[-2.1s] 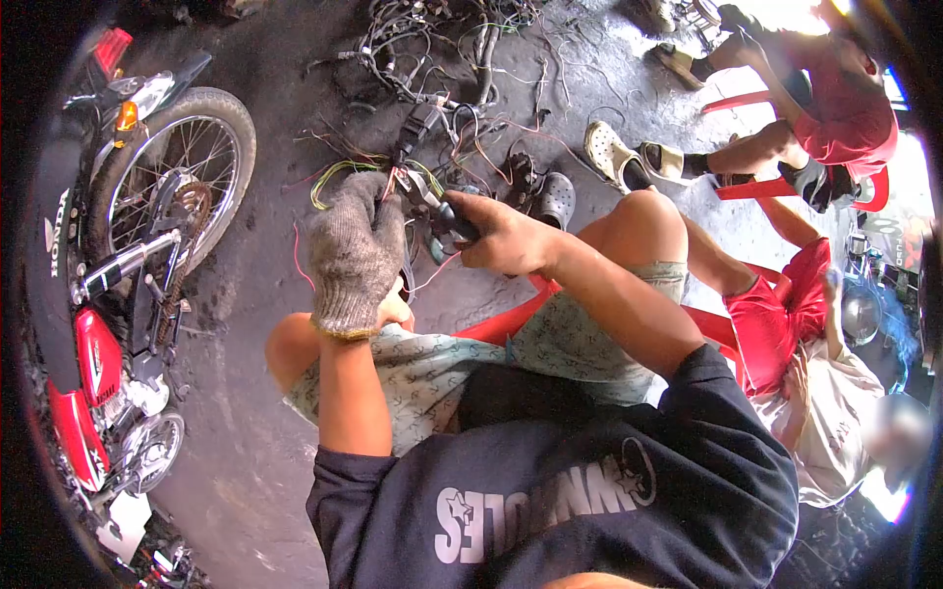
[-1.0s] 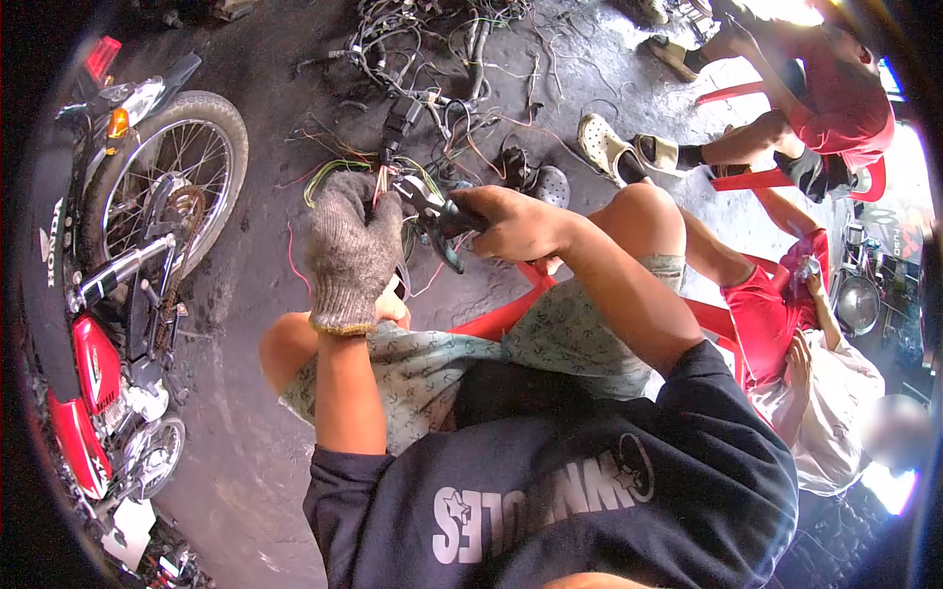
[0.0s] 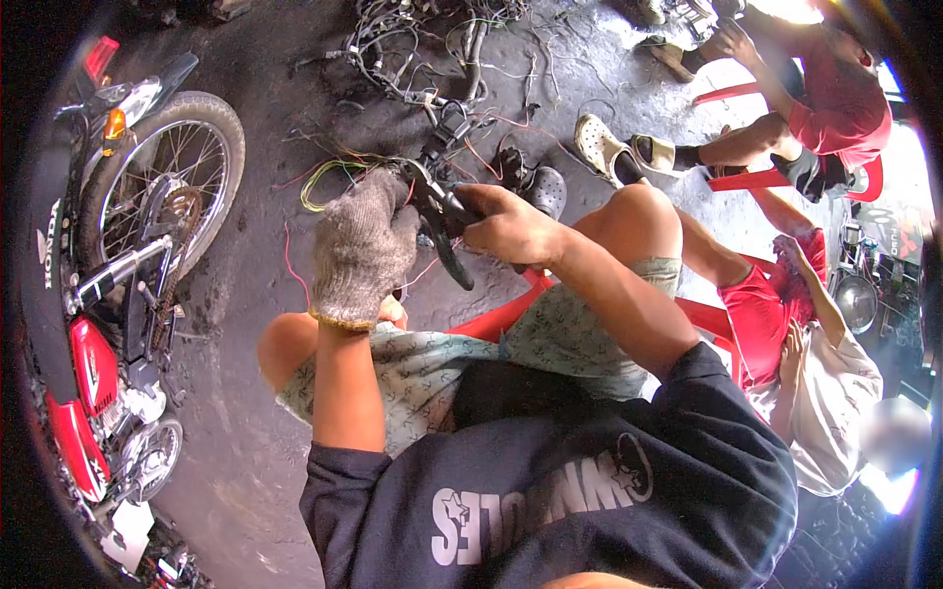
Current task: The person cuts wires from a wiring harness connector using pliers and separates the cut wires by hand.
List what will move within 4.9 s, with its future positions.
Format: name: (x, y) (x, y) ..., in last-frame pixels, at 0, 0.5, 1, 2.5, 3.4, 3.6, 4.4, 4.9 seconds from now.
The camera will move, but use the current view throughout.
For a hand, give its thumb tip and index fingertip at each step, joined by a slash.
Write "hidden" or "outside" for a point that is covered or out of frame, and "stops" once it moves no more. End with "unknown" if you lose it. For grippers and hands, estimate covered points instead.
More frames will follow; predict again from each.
cutting pliers with dark teal handles: (439, 211) (445, 204) (429, 219) (437, 207) (434, 205) (436, 206) (420, 216) (471, 164)
black harness connector with attached wires: (449, 127) (454, 118) (427, 138) (439, 120) (440, 117) (440, 117) (400, 128) (452, 96)
left hand: (408, 209)/(400, 195) (424, 194)/(409, 198) (399, 218)/(373, 227) (413, 203)/(401, 209) (378, 186)/(386, 189) (385, 187)/(390, 189) (356, 185)/(373, 189) (386, 182)/(405, 182)
right hand: (459, 239)/(438, 211) (479, 244)/(434, 199) (451, 285)/(411, 231) (443, 272)/(435, 248) (457, 258)/(425, 208) (454, 262)/(420, 210) (459, 274)/(419, 217) (478, 221)/(480, 175)

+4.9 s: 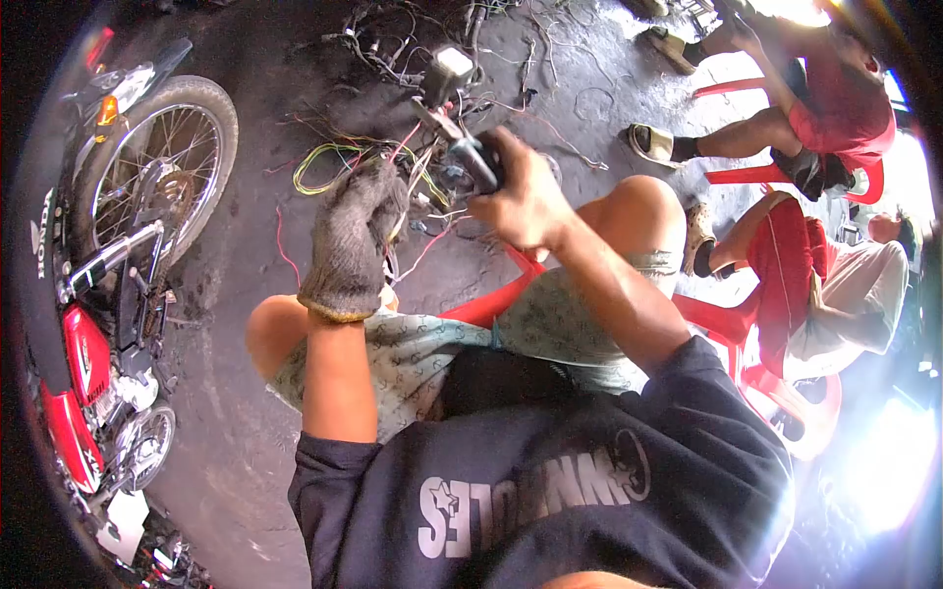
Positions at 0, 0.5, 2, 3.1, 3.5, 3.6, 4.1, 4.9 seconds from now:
cutting pliers with dark teal handles: (463, 146) (472, 167) (479, 161) (522, 139) (519, 162) (514, 159) (504, 177) (384, 228)
black harness connector with attached wires: (445, 77) (473, 81) (458, 80) (536, 93) (537, 111) (529, 105) (520, 111) (390, 159)
left hand: (375, 163)/(394, 164) (365, 134)/(368, 162) (433, 139)/(444, 147) (488, 122)/(487, 122) (481, 105)/(477, 147) (497, 108)/(489, 140) (438, 95)/(432, 138) (279, 192)/(290, 231)
right hand: (468, 205)/(472, 158) (486, 230)/(458, 193) (501, 222)/(486, 225) (523, 182)/(520, 174) (524, 200)/(512, 193) (527, 200)/(523, 186) (513, 218)/(502, 203) (408, 283)/(372, 243)

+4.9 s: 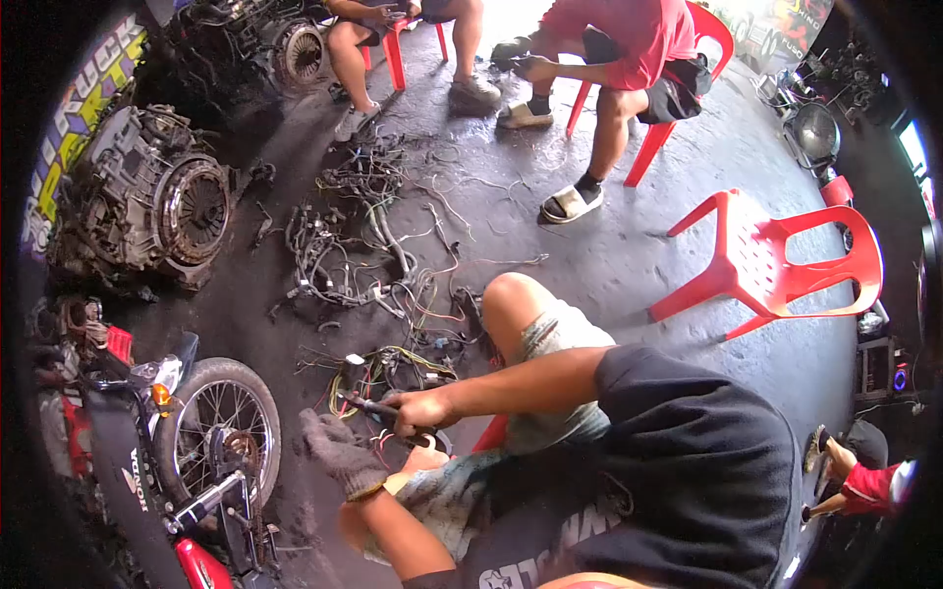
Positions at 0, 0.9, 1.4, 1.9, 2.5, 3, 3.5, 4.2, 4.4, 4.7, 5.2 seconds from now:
cutting pliers with dark teal handles: (376, 411) (349, 439) (366, 404) (380, 395) (378, 376) (370, 396) (377, 376) (374, 378) (380, 380) (384, 383) (378, 392)
black harness connector with attached wires: (352, 371) (292, 395) (308, 367) (355, 328) (315, 336) (329, 355) (352, 341) (348, 342) (359, 346) (373, 356) (353, 372)
left hand: (302, 415)/(318, 433) (268, 446)/(282, 445) (277, 419)/(293, 428) (312, 371)/(327, 385) (277, 391)/(302, 414) (286, 407)/(306, 422) (288, 388)/(309, 404) (288, 385)/(316, 410) (298, 384)/(319, 406) (300, 384)/(317, 401) (300, 367)/(322, 383)
right hand: (405, 435)/(377, 423) (384, 455)/(351, 446) (400, 424)/(362, 408) (417, 413)/(383, 401) (414, 404)/(382, 383) (403, 413)/(367, 396) (405, 393)/(373, 374) (410, 398)/(376, 378) (411, 401)/(381, 379) (409, 406)/(387, 378) (409, 407)/(384, 392)

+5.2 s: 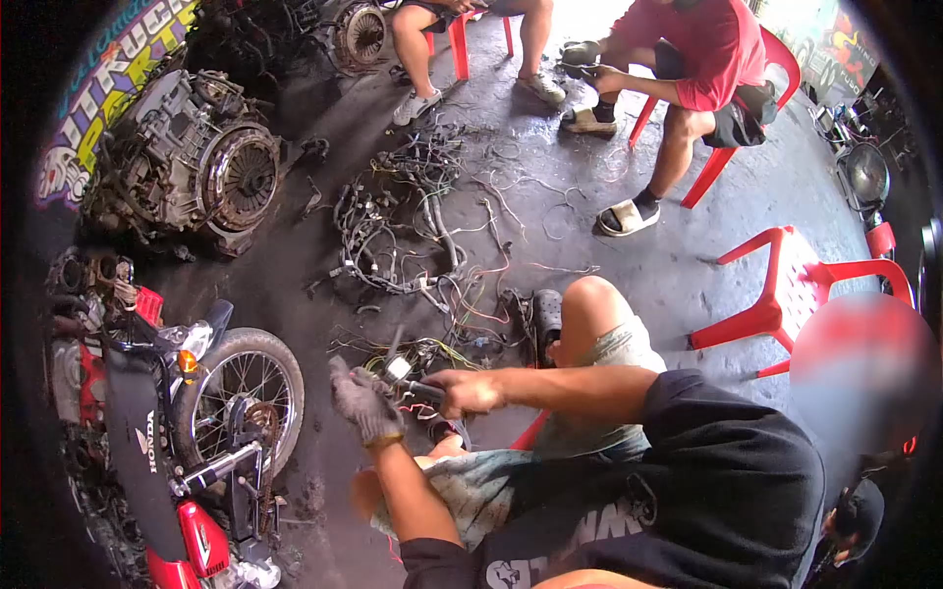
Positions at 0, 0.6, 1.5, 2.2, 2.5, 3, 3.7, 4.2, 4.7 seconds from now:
cutting pliers with dark teal handles: (418, 392) (443, 330) (450, 386) (448, 388) (449, 386) (440, 378) (440, 394) (432, 405) (429, 399)
black harness connector with attached wires: (396, 370) (418, 309) (433, 370) (436, 365) (435, 364) (433, 344) (425, 405) (438, 418) (425, 411)
left hand: (342, 359)/(363, 378) (397, 332)/(396, 337) (346, 347)/(364, 358) (356, 342)/(369, 361) (351, 342)/(365, 359) (338, 365)/(357, 385) (391, 389)/(385, 383) (352, 401)/(363, 399) (344, 391)/(366, 402)
right hand: (449, 412)/(424, 393) (452, 368)/(454, 334) (466, 411)/(448, 385) (465, 418)/(468, 401) (470, 411)/(458, 408) (469, 405)/(437, 395) (474, 410)/(430, 405) (462, 419)/(431, 419) (457, 424)/(431, 419)

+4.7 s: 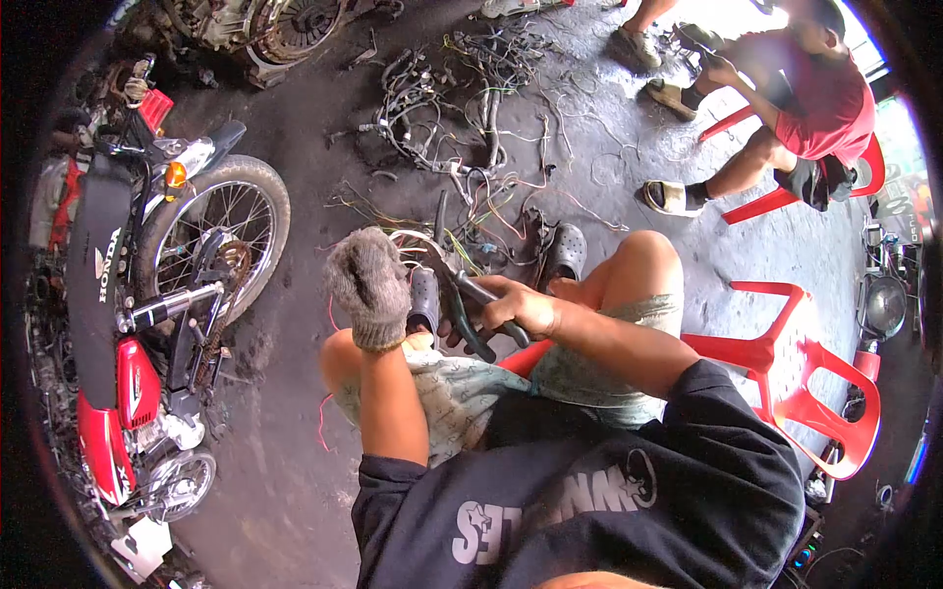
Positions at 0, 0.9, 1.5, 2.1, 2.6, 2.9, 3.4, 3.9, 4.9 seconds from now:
cutting pliers with dark teal handles: (455, 283) (476, 285) (512, 199) (553, 219) (548, 271) (541, 263) (515, 306) (510, 329) (616, 277)
black harness connector with attached wires: (449, 294) (472, 307) (544, 183) (552, 208) (542, 257) (538, 264) (514, 300) (519, 347) (636, 258)
left hand: (364, 239)/(381, 262) (433, 237)/(431, 249) (451, 222)/(451, 255) (511, 247)/(496, 248) (482, 278)/(479, 292) (512, 273)/(509, 295) (454, 268)/(453, 286) (453, 243)/(444, 258) (236, 230)/(235, 228)
right hand: (480, 322)/(446, 307) (473, 340)/(473, 315) (507, 234)/(516, 221) (545, 241)/(560, 227) (547, 307)/(546, 300) (544, 292)/(552, 280) (513, 328)/(519, 330) (512, 369)/(519, 371) (601, 313)/(593, 301)

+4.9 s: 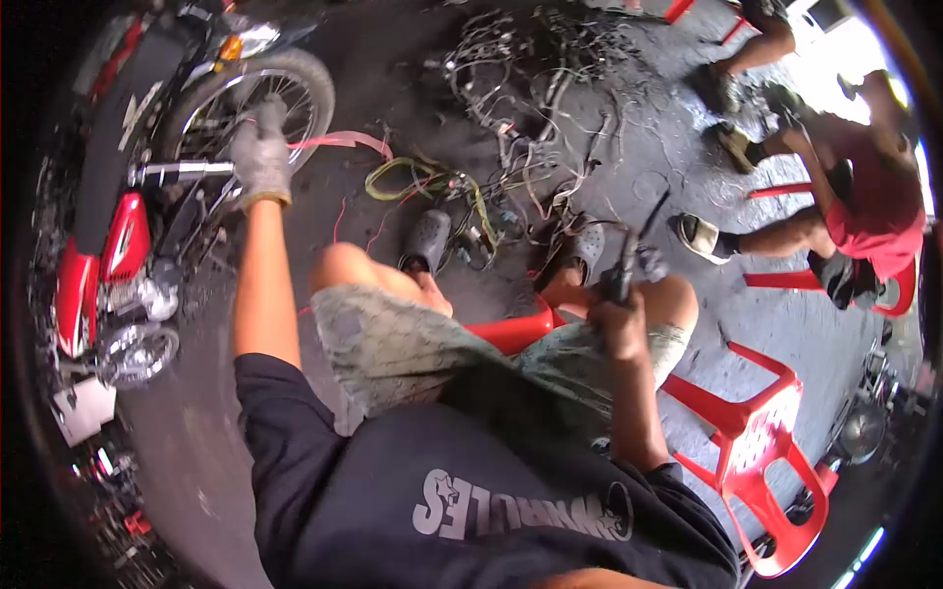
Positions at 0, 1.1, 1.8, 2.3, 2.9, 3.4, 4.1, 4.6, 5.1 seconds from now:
cutting pliers with dark teal handles: (623, 275) (591, 258) (565, 241) (588, 267) (561, 211) (575, 251) (570, 299) (598, 236) (598, 244)
black harness connector with attached wires: (650, 264) (634, 233) (601, 205) (610, 244) (579, 186) (598, 238) (540, 260) (492, 260) (510, 266)
long red wire: (339, 221) (339, 221) (339, 221) (339, 221) (333, 216) (332, 269) (383, 226) stops
cut red wire: (336, 140) (328, 392) (321, 298) (359, 360) stops
thin red wire: (379, 231) (379, 231) (379, 231) (379, 231) (353, 192) (321, 244) hidden hidden hidden
left hand: (268, 105)/(269, 105) (290, 392)/(293, 395) (291, 308)/(278, 313) (396, 215)/(382, 201) (342, 208)/(337, 206) (294, 332)/(281, 326) (559, 260)/(566, 252) (484, 237)/(498, 241) (523, 276)/(525, 268)
right hand: (596, 305)/(592, 291) (575, 276)/(580, 274) (550, 266)/(555, 256) (561, 278)/(578, 260) (540, 224)/(555, 214) (549, 274)/(555, 254) (563, 338)/(564, 297) (560, 257)/(585, 227) (567, 254)/(570, 253)

